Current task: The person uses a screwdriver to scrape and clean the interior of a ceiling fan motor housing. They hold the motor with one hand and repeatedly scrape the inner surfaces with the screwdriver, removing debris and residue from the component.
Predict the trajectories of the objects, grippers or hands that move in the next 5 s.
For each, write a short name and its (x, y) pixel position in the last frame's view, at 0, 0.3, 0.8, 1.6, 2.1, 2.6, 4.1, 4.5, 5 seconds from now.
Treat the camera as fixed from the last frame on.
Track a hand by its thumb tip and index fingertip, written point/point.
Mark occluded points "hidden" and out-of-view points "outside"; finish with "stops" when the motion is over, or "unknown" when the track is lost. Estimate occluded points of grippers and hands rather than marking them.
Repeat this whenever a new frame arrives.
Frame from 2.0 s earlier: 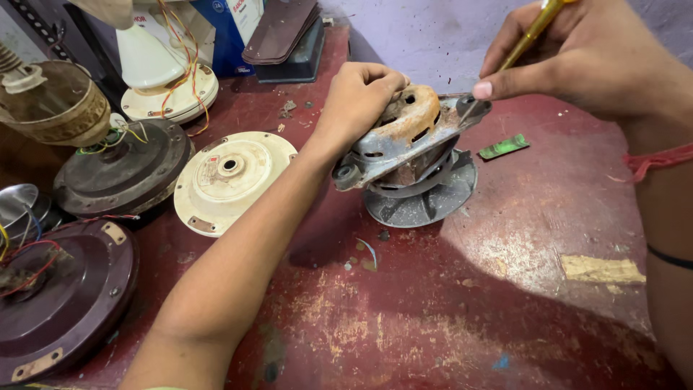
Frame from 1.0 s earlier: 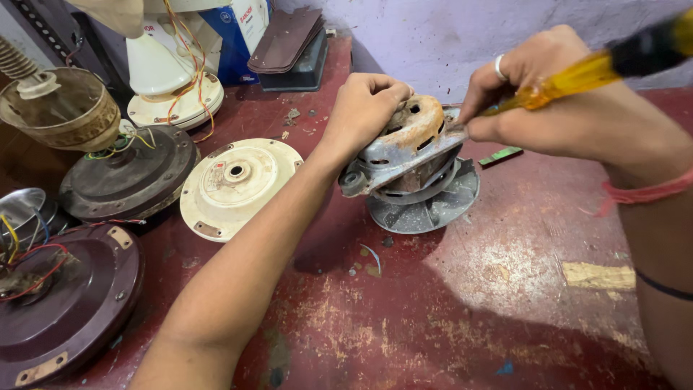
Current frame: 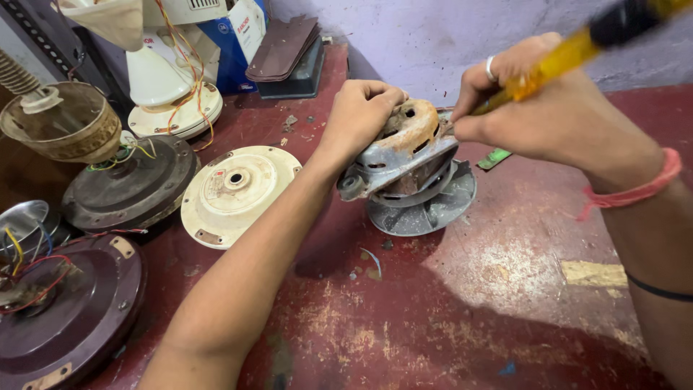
yellow-handled screwdriver: (525, 85) (532, 106) (525, 95) (531, 162) (518, 180) (519, 174) (490, 246) (497, 232) (500, 224)
rusty motor with mounting plate: (410, 163) (410, 164) (410, 163) (411, 162) (408, 161) (409, 162) (402, 174) stops
right hand: (463, 126)/(459, 118) (458, 136)/(456, 128) (463, 126)/(458, 117) (474, 154)/(477, 143) (465, 154)/(478, 149) (464, 147)/(478, 152) (450, 171)/(460, 180) (457, 173)/(467, 186) (458, 168)/(462, 184)

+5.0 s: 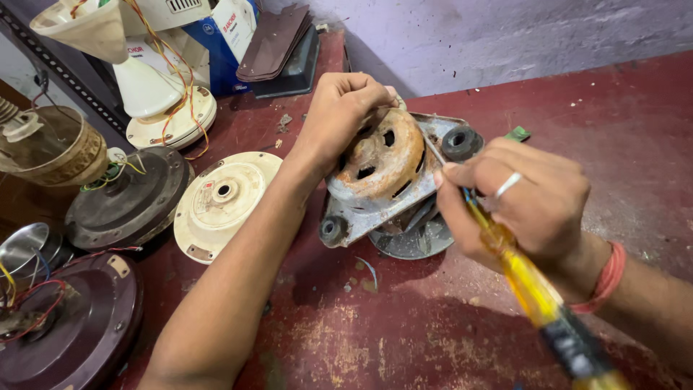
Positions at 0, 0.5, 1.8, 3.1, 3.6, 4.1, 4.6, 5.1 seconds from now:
yellow-handled screwdriver: (505, 247) (510, 260) outside (436, 24) (440, 15) stops
right hand: (453, 179)/(459, 197) (444, 181)/(456, 191) (461, 25)/(453, 51) (423, 59)/(415, 72) (421, 53)/(417, 63) (423, 51)/(416, 60) (426, 49)/(421, 62) (422, 53)/(417, 64)

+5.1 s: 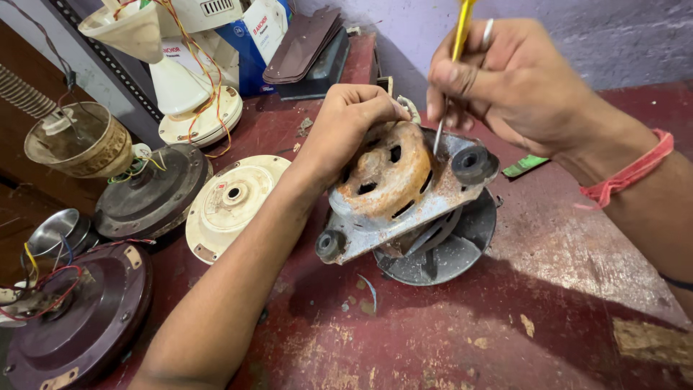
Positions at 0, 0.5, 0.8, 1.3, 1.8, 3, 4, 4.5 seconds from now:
yellow-handled screwdriver: (461, 29) (446, 38) (444, 34) (458, 21) (444, 23) (461, 5) (460, 8) (442, 19)
right hand: (437, 68)/(431, 80) (431, 78)/(426, 89) (431, 74)/(425, 86) (432, 75)/(425, 84) (431, 89)/(420, 93) (438, 89)/(433, 85) (433, 83)/(430, 78) (430, 97)/(425, 91)

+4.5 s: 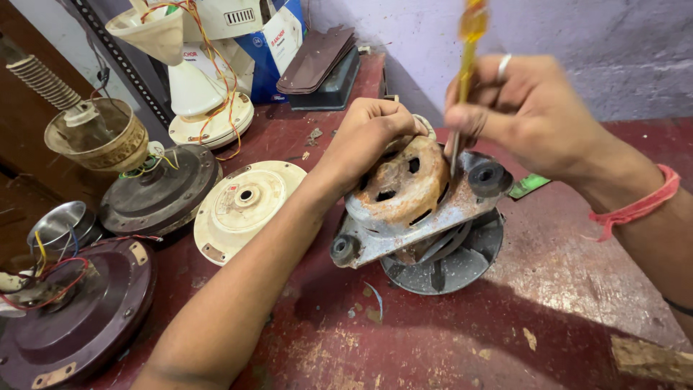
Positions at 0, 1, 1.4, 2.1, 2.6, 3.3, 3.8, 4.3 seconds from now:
yellow-handled screwdriver: (470, 46) (470, 53) (470, 51) (469, 50) (479, 44) (485, 46) (539, 27) outside
right hand: (453, 113)/(448, 108) (456, 131)/(450, 117) (457, 124)/(451, 114) (456, 130)/(450, 115) (461, 126)/(454, 111) (460, 121)/(457, 106) (516, 63)/(513, 52) outside

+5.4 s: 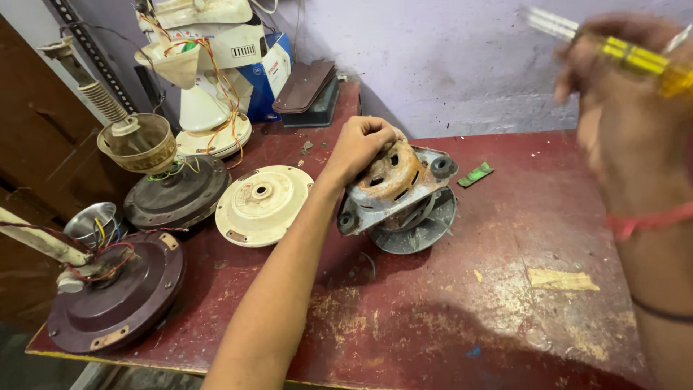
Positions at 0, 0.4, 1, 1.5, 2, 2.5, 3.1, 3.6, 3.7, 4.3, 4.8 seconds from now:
yellow-handled screwdriver: (650, 62) (567, 29) (470, 72) (456, 71) (455, 68) (451, 67) (438, 75) (441, 71) (432, 75) (436, 70) (442, 70)
right hand: (580, 51)/(595, 43) (497, 52)/(496, 61) (433, 127)/(435, 112) (425, 130)/(429, 117) (423, 128)/(428, 116) (420, 128)/(426, 116) (419, 132)/(423, 119) (418, 130)/(422, 119) (418, 133)/(420, 122) (417, 129)/(419, 118) (417, 127)/(422, 118)

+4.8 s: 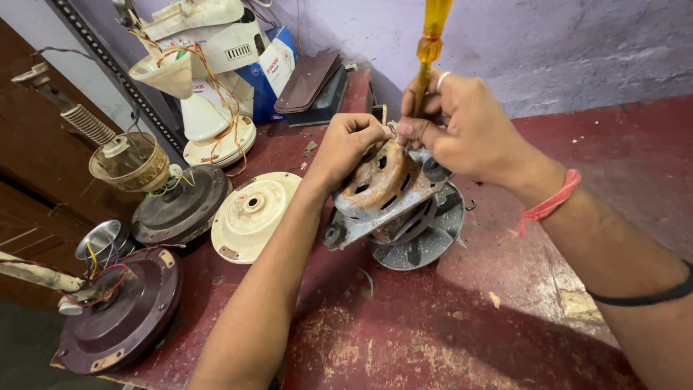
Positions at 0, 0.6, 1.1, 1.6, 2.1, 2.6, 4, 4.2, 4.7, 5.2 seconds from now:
yellow-handled screwdriver: (429, 52) (419, 52) (426, 52) (426, 51) (412, 68) (415, 64) (416, 64) (413, 71) (419, 63) (403, 74)
right hand: (404, 125)/(408, 113) (396, 133)/(401, 121) (402, 130)/(407, 118) (401, 132)/(405, 119) (401, 146)/(404, 131) (400, 142)/(400, 131) (398, 137)/(401, 128) (400, 142)/(402, 132) stops

